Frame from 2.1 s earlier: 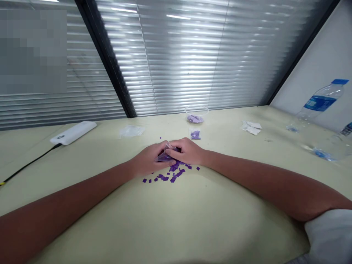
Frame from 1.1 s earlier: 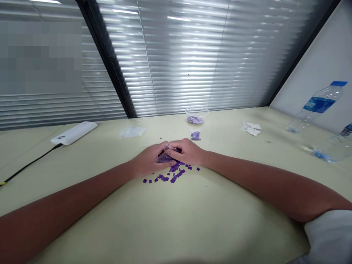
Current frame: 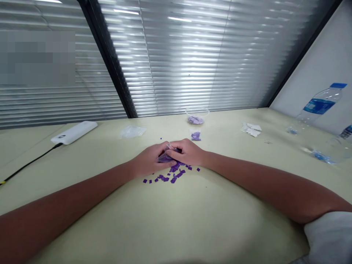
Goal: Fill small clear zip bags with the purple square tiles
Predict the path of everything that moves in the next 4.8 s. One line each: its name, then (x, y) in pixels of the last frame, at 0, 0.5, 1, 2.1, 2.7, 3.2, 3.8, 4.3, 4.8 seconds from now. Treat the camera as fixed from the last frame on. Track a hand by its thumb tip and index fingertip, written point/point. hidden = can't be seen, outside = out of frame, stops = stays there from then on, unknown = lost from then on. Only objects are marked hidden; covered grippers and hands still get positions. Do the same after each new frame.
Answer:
small clear zip bag of purple tiles: (165, 155) (165, 154) (165, 151) (163, 148) (154, 141) (158, 144) (164, 154) (164, 154) (153, 140)
left hand: (178, 163)/(176, 155) (177, 162)/(176, 156) (175, 158)/(175, 152) (170, 155)/(170, 144) (165, 141)/(157, 146) (167, 143)/(159, 151) (175, 157)/(165, 159) (175, 158)/(174, 156) (163, 137)/(159, 147)
right hand: (168, 152)/(178, 156) (168, 152)/(178, 157) (170, 145)/(180, 151) (167, 150)/(170, 158) (174, 143)/(172, 144) (165, 162)/(167, 157) (171, 141)/(176, 145) (167, 150)/(168, 151) (164, 155)/(169, 153)

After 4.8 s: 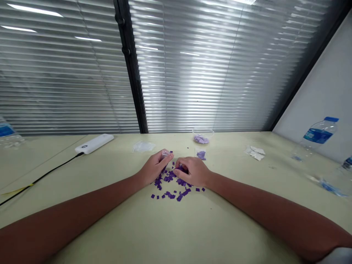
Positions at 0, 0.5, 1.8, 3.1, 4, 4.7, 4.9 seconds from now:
small clear zip bag of purple tiles: (165, 156) (171, 166) (174, 170) (171, 163) (169, 163) (171, 168) (171, 166)
left hand: (174, 154)/(169, 162) (180, 170)/(173, 171) (183, 175)/(180, 173) (180, 167)/(171, 166) (174, 165)/(170, 166) (181, 174)/(177, 170) (180, 170)/(174, 168)
right hand: (173, 170)/(177, 170) (176, 172)/(178, 171) (179, 164)/(179, 166) (184, 162)/(183, 170) (180, 160)/(186, 167) (176, 168)/(177, 171) (177, 167)/(176, 170)

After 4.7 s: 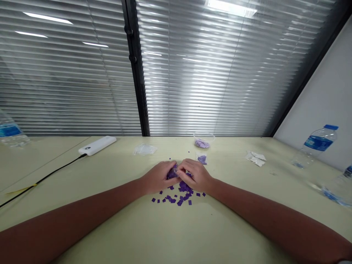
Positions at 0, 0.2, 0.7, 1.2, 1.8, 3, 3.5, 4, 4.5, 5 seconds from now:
left hand: (183, 178)/(178, 174) (181, 174)/(176, 172) (179, 177)/(175, 174) (180, 179)/(176, 175) (183, 180)/(179, 175) (179, 176)/(176, 171) (182, 174)/(177, 170) (182, 175)/(175, 173) (181, 181)/(178, 174) (181, 171)/(176, 173)
right hand: (178, 172)/(179, 175) (179, 171)/(177, 174) (181, 175)/(182, 177) (180, 174)/(183, 178) (181, 169)/(186, 177) (181, 180)/(186, 179) (181, 158)/(187, 162) (181, 160)/(182, 164) (183, 175)/(187, 175) (178, 181)/(185, 178)

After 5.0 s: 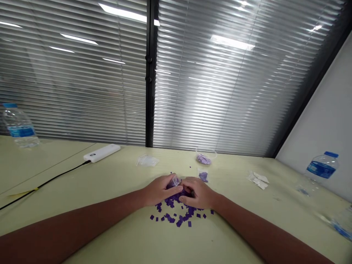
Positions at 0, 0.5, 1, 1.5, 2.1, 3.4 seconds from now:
small clear zip bag of purple tiles: (174, 183) (176, 189) (176, 190) (176, 191) stops
left hand: (183, 187)/(177, 189) (185, 196)/(177, 193) (186, 199)/(181, 191) (185, 201)/(183, 192) (184, 203)/(181, 193) (180, 199)/(178, 193)
right hand: (180, 198)/(186, 195) (181, 193)/(190, 196) (184, 179)/(194, 190) (183, 185)/(192, 195) (183, 185)/(195, 194) (185, 182)/(197, 189)

